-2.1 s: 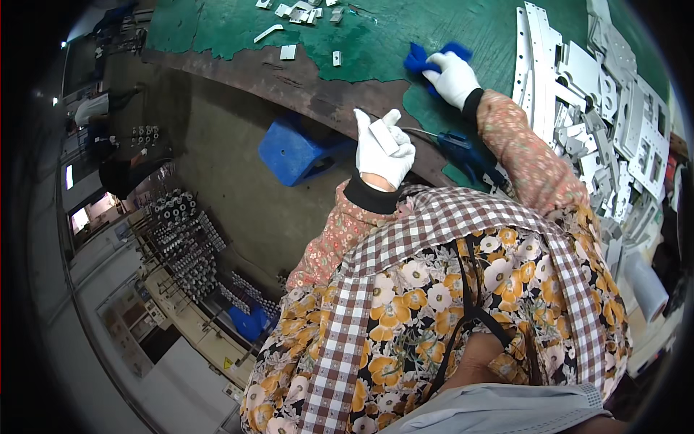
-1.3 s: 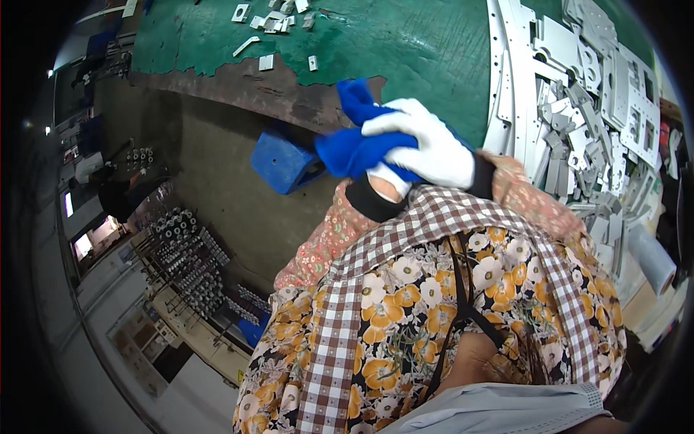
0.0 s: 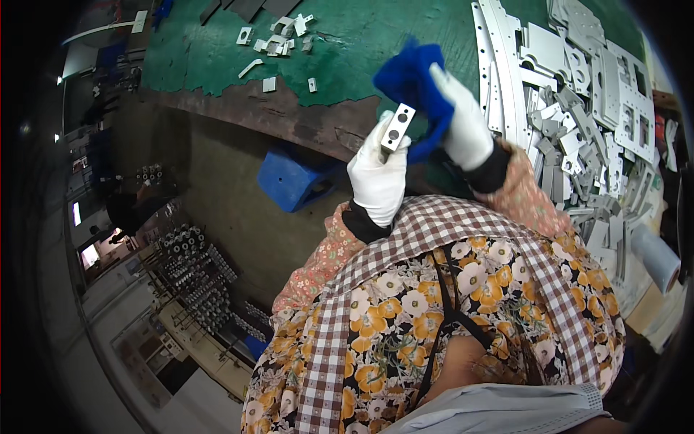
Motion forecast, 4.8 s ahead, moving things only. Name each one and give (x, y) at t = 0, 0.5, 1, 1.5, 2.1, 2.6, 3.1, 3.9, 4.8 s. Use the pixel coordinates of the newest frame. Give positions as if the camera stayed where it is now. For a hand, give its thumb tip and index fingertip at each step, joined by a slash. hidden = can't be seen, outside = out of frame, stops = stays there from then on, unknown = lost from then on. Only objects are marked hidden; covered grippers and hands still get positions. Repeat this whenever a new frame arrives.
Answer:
blue cloth: (418, 85) (393, 105) (366, 95) (391, 56) (441, 42) stops
blue air blow gun: (436, 153) (436, 153) (436, 153) (436, 153) (434, 168) (413, 174) (528, 175) (419, 118) (252, 151)
metal block with holes: (398, 127) (388, 144) (371, 143) (335, 151) (310, 165) (321, 136) hidden hidden hidden
small square metal plate: (269, 85) (269, 85) (269, 85) (269, 85) (269, 85) (269, 85) (269, 85) hidden (224, 158)
left hand: (404, 141)/(388, 115) (390, 138)/(376, 109) (387, 149)/(367, 107) (335, 157)/(331, 130) (311, 154)/(302, 142) (316, 128)/(319, 140) (486, 92)/(486, 83) (308, 65)/(300, 56) (252, 144)/(258, 137)
right hand: (419, 78)/(400, 76) (392, 117)/(386, 94) (380, 143)/(372, 106) (387, 63)/(390, 47) (448, 185)/(449, 171) (436, 179)/(442, 162) (511, 193)/(516, 177) (427, 144)/(443, 134) (290, 151)/(298, 136)

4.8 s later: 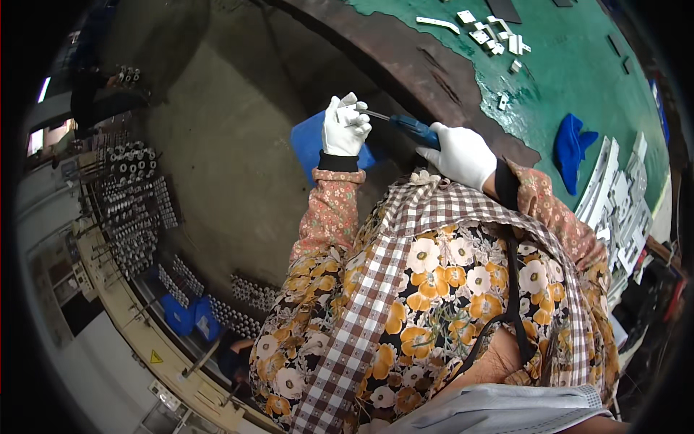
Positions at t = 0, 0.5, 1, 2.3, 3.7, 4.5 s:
blue air blow gun: (414, 130) (404, 142) (408, 152) (447, 179) (463, 184) (514, 200)
small square metal plate: (347, 102) (347, 119) (348, 124) (375, 155) (387, 162) hidden
left hand: (333, 98)/(352, 97) (329, 113)/(347, 109) (329, 116)/(347, 111) (344, 117)/(355, 124) (352, 126)/(354, 123) (414, 127)/(412, 116)
right hand: (423, 153)/(435, 141) (417, 159)/(431, 147) (420, 165)/(432, 153) (451, 185)/(461, 170) (464, 191)/(472, 175) (503, 206)/(511, 194)

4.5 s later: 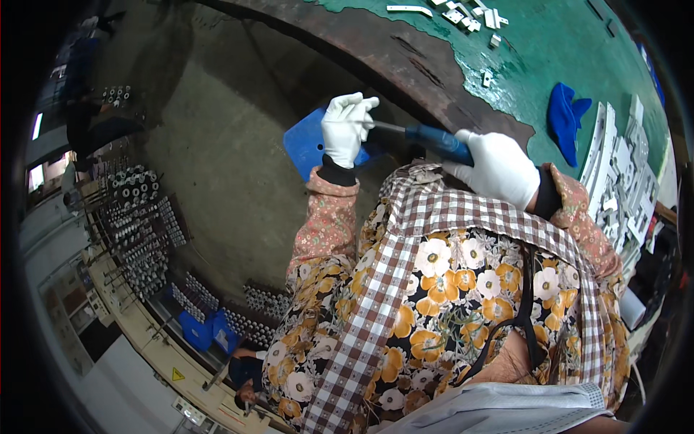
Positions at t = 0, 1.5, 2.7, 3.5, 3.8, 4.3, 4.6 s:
blue air blow gun: (437, 141) (543, 155) (464, 154) (475, 155) (475, 158) (484, 163) (520, 164)
small rectangular metal piece with a hole: (486, 79) hidden hidden (391, 139) (385, 132) (384, 127) hidden
left hand: (352, 101)/(351, 91) (475, 74)/(477, 67) (384, 120)/(404, 145) (392, 129)/(401, 123) (391, 124)/(395, 120) (391, 113)/(399, 108) (455, 92)/(458, 96)
right hand: (452, 162)/(463, 148) (541, 173)/(546, 164) (483, 174)/(487, 162) (494, 174)/(498, 161) (493, 173)/(499, 162) (500, 176)/(506, 166) (530, 190)/(536, 177)

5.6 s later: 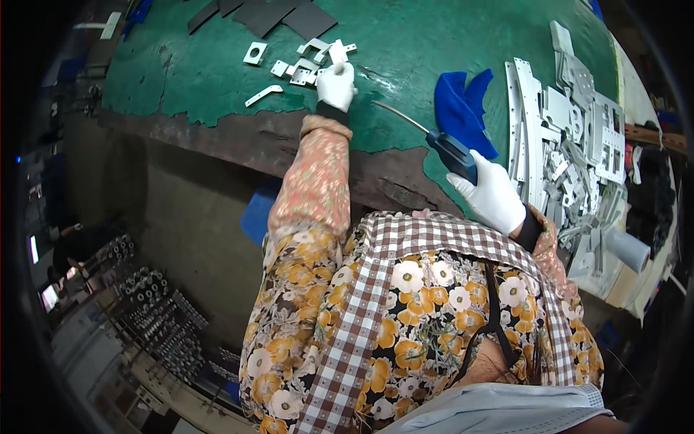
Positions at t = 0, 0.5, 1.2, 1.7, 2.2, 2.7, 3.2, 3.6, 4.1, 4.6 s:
blue air blow gun: (452, 154) (349, 191) (346, 204) (347, 201) (351, 200) (354, 200) (348, 204) (349, 208) (410, 186) (557, 135)
small grey metal clip: (338, 68) (289, 208) (298, 222) (293, 223) (293, 230) (286, 240) (283, 242) (280, 238) hidden hidden
left hand: (347, 69)/(348, 68) (284, 189)/(295, 182) (291, 201)/(296, 194) (285, 198)/(300, 193) (286, 203)/(302, 190) (291, 213)/(300, 193) (287, 214)/(297, 193) (280, 209)/(287, 198) (334, 141)/(344, 145) (516, 124)/(511, 98)
right hand: (453, 177)/(460, 161) (370, 204)/(374, 189) (368, 210)/(370, 196) (371, 208)/(371, 194) (375, 210)/(374, 194) (372, 215)/(373, 198) (372, 217)/(371, 200) (372, 218)/(374, 201) (434, 200)/(436, 186) (548, 152)/(543, 146)

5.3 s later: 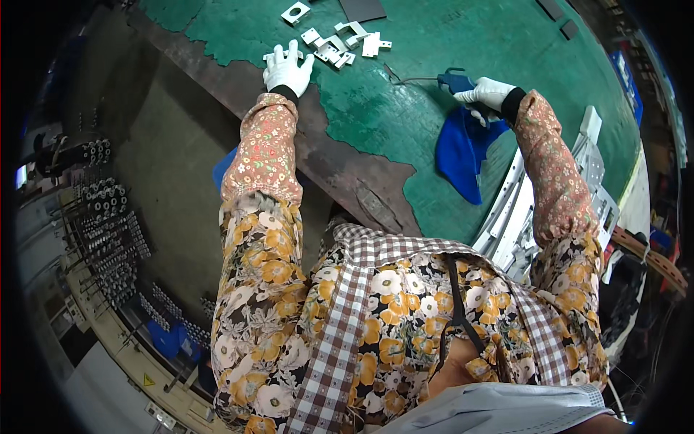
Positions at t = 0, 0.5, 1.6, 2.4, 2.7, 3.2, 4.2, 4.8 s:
blue air blow gun: (457, 84) (453, 96) (457, 121) (328, 171) (322, 175) (331, 187) (333, 178) (334, 161)
bent metal strip: (283, 54) hidden (276, 134) (267, 201) (268, 207) (269, 204) (267, 187) (279, 186)
left hand: (312, 58)/(293, 42) (284, 61)/(290, 49) (275, 114)/(293, 108) (269, 181)/(286, 176) (268, 183)/(288, 179) (266, 176)/(296, 175) (268, 165)/(285, 164) (279, 167)/(293, 159)
right hand: (454, 94)/(474, 108) (446, 111)/(469, 123) (457, 137)/(477, 146) (344, 193)/(354, 175) (340, 189)/(350, 172) (348, 196)/(357, 178) (352, 191)/(362, 176) (352, 177)/(362, 160)

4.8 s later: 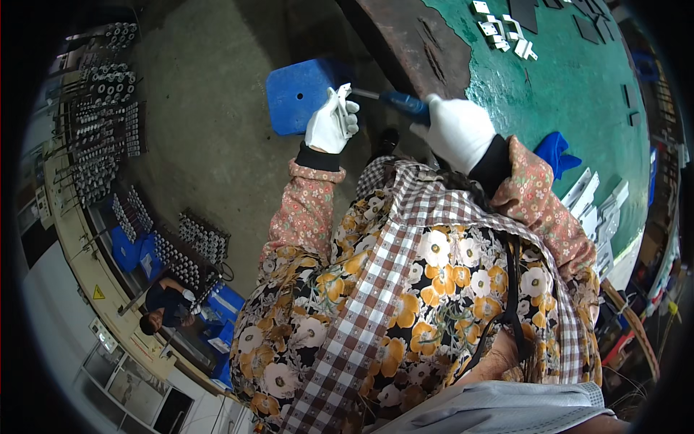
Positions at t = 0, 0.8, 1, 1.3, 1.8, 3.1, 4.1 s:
blue air blow gun: (406, 105) (415, 121) (411, 128) (414, 125) (421, 117) (421, 123) (541, 223)
bent metal strip: (343, 104) (325, 89) (320, 85) (318, 79) hidden hidden hidden
left hand: (329, 91)/(347, 89) (324, 80)/(336, 93) (320, 76)/(335, 81) (304, 65)/(331, 77) (309, 66)/(326, 85) (321, 62)/(327, 68) (558, 246)/(561, 243)
right hand: (419, 129)/(435, 117) (424, 144)/(441, 132) (422, 148)/(439, 136) (424, 148)/(440, 136) (429, 142)/(443, 129) (432, 145)/(447, 134) (528, 228)/(538, 219)

